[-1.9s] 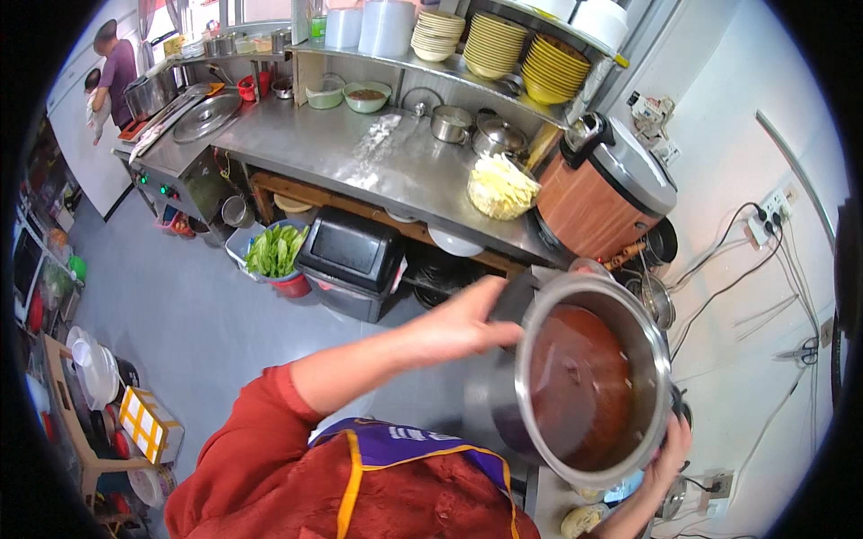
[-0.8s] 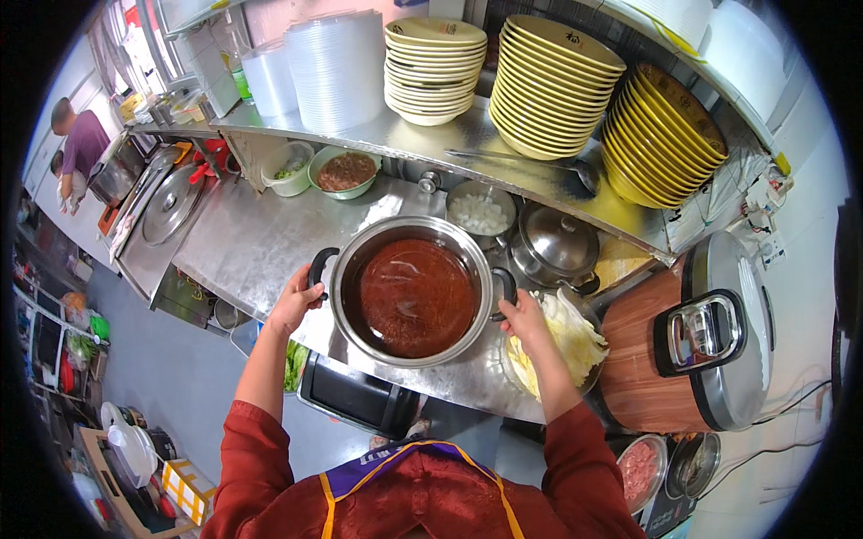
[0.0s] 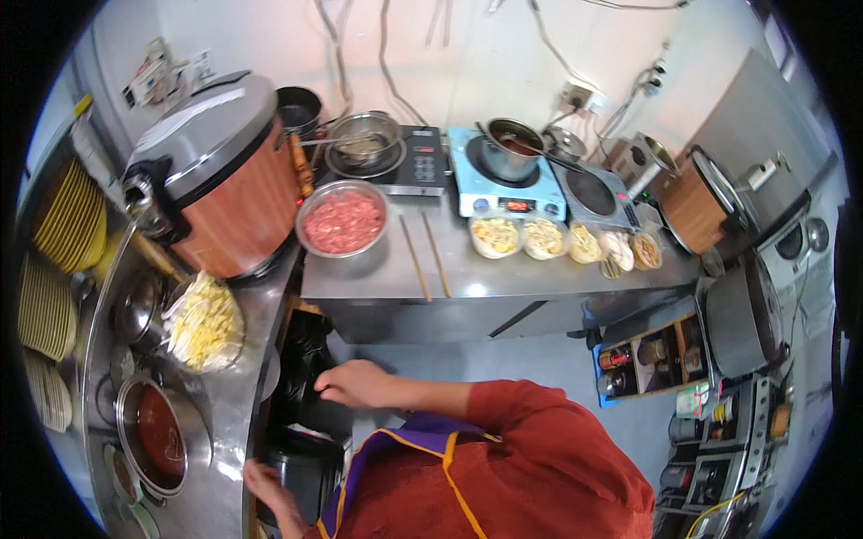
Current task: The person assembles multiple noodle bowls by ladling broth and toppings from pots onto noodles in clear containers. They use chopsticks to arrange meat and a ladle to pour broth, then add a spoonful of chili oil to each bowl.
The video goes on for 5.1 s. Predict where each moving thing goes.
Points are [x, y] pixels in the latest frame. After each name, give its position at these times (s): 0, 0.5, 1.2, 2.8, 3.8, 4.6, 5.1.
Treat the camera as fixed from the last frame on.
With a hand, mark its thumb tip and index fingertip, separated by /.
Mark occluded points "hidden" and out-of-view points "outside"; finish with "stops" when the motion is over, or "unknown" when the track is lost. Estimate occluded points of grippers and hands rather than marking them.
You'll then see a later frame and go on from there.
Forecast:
small two-handled pot of meat broth: [510, 148] [510, 148] [503, 151] [601, 179] stops
left hand: [247, 460]/[256, 462] [452, 255]/[449, 248] [458, 130]/[463, 139] [626, 258]/[621, 256] [626, 251]/[620, 254] [623, 241]/[621, 247] [614, 265]/[621, 248]
right hand: [323, 396]/[318, 387] [585, 272]/[577, 275] [531, 142]/[530, 155] [657, 264]/[657, 273] [657, 274]/[648, 273] stops

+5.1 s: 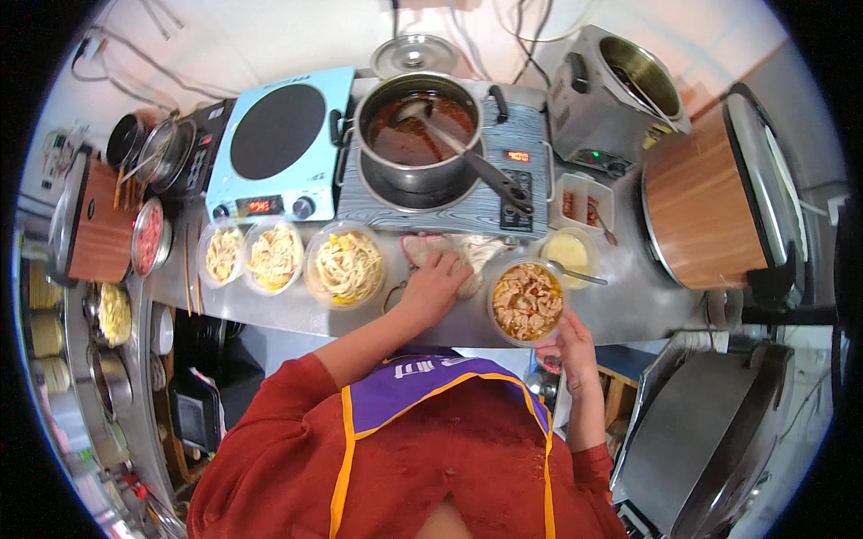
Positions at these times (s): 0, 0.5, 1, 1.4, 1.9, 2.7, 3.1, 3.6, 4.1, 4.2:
clear container of noodles topped with meat: [527, 302] [508, 282] [509, 282] [509, 282] [509, 282] [509, 282] [509, 282] [509, 282] [502, 281] [497, 282]
white and pink cloth: [456, 256] [376, 256] [165, 248] [213, 225] [213, 225] [179, 236] [189, 235] stops
pair of long wooden chopsticks: [193, 276] [193, 276] [193, 276] [190, 250] [186, 308] [130, 224] [158, 162] [137, 180] stops
left hand: [452, 293]/[472, 266] [350, 292]/[359, 245] [159, 272]/[154, 249] [209, 278]/[187, 261] [196, 344]/[190, 338] [132, 260]/[130, 246] [145, 179]/[146, 176] [261, 304]/[275, 292] [464, 257]/[471, 246] [456, 256]/[473, 259]
right hand: [561, 319]/[552, 306] [552, 298]/[546, 287] [565, 297]/[559, 293] [599, 338]/[599, 333] [328, 280]/[327, 273] [187, 264]/[181, 254] [397, 259]/[396, 248] [515, 328]/[517, 323] [540, 291]/[533, 273] [533, 292]/[527, 274]

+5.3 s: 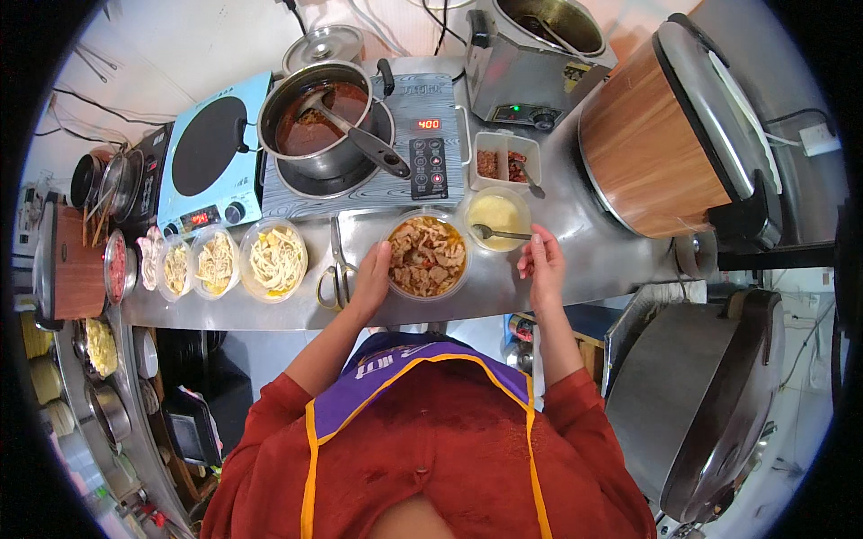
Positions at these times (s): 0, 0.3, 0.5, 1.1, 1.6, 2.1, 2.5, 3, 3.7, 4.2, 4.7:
clear container of noodles topped with meat: [426, 256] [428, 255] [428, 258] [449, 246] [515, 175] [495, 87] [489, 71] [490, 63] [490, 80] [490, 192] [556, 268]
long steel ladle: [556, 36] [556, 36] [556, 36] [556, 36] [561, 25] [571, 34] [602, 5] [612, 33] [604, 29] [562, 48] [565, 44]
left hand: [384, 243]/[396, 248] [387, 242]/[397, 247] [389, 245]/[400, 248] [394, 228]/[420, 224] [442, 147]/[471, 149] [428, 66]/[454, 75] [428, 51]/[456, 61] [427, 41]/[454, 55] [432, 59]/[459, 66] [425, 174]/[452, 170] [526, 244]/[534, 239]
right hand: [535, 235]/[532, 227] [548, 248]/[547, 242] [473, 275]/[470, 260] [566, 179]/[573, 164] [572, 43]/[570, 38] [597, 21]/[591, 25] [670, 6]/[652, 8] [715, 41]/[689, 43] [660, 39]/[646, 36] [601, 70]/[601, 52] [606, 264]/[588, 257]

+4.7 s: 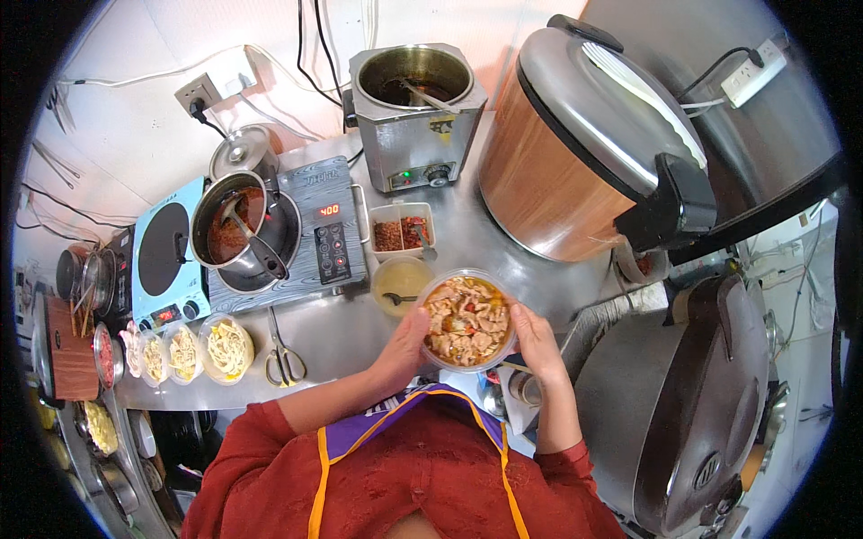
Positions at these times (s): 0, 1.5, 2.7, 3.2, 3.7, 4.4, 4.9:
clear container of noodles topped with meat: [467, 321] [482, 295] stops
left hand: [423, 307]/[439, 298] [333, 345]/[334, 338] [330, 345]/[332, 339] [330, 345]/[332, 340] [329, 345]/[330, 341] [338, 343]/[339, 337] [234, 382]/[243, 379]
right hand: [515, 306]/[502, 301] [446, 170]/[450, 187] [434, 187]/[460, 191] [431, 184]/[451, 197] [432, 184]/[452, 195] [439, 180]/[459, 187] [341, 283]/[330, 264]

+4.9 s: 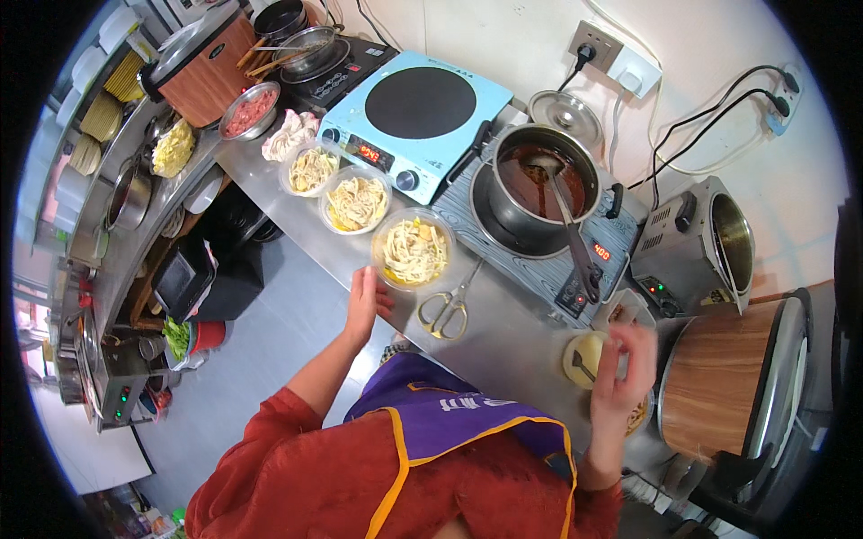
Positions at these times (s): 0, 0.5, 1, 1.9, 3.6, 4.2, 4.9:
black-handled ladle: [569, 224] [556, 206] [578, 204] [584, 199] [572, 235] [486, 230] [470, 247]
clear container of noodles: [414, 251] [418, 255] [418, 242] [427, 205] [447, 187] [430, 185] [434, 185]
left hand: [375, 271]/[378, 272] [396, 254]/[410, 256] [385, 236]/[408, 243] [386, 207]/[406, 209] [410, 184]/[442, 190] [393, 181]/[431, 190] [388, 182]/[433, 187]
right hand: [605, 341]/[617, 324] [575, 269]/[574, 221] [583, 263]/[597, 227] [594, 264]/[602, 224] [615, 279]/[594, 262] [499, 344]/[519, 279] [486, 358]/[508, 297]

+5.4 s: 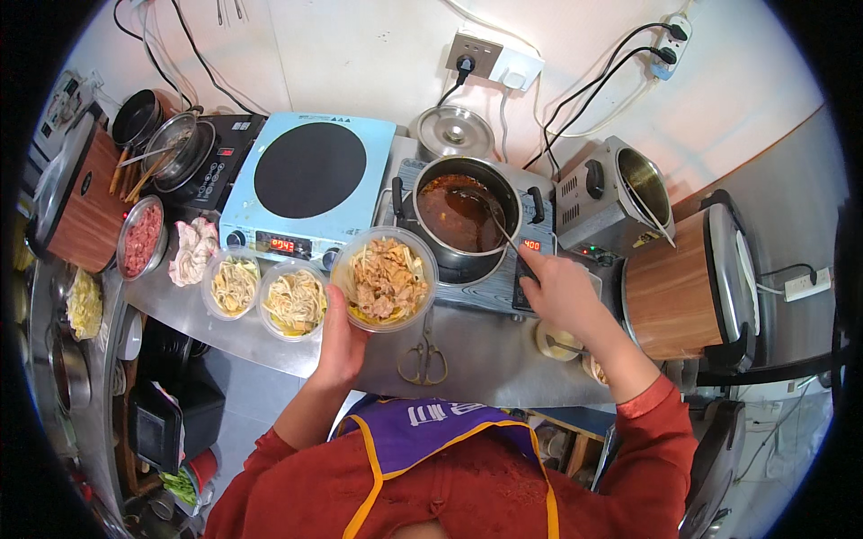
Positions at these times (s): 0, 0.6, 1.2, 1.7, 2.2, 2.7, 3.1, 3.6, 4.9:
black-handled ladle: [507, 239] [510, 250] [521, 258] [520, 264] [519, 275] [484, 281] [466, 293] [472, 306] [521, 249]
clear container of noodles: [386, 279] [390, 274] [395, 271] [398, 270] [400, 270] [403, 278] [407, 281] [396, 269] [389, 277]
left hand: [326, 285]/[362, 267] [329, 280]/[364, 261] [340, 274]/[373, 258] [343, 274]/[372, 258] [349, 270]/[379, 260] [348, 276]/[378, 266] [349, 277]/[380, 267] [349, 275]/[370, 267] [331, 281]/[363, 264]
right hand: [531, 276]/[525, 246] [545, 262]/[525, 256] [563, 268]/[540, 263] [563, 274]/[539, 274] [581, 309]/[550, 293] [541, 370]/[533, 318] [521, 388]/[514, 335] [528, 397]/[525, 344] [552, 264]/[535, 254]

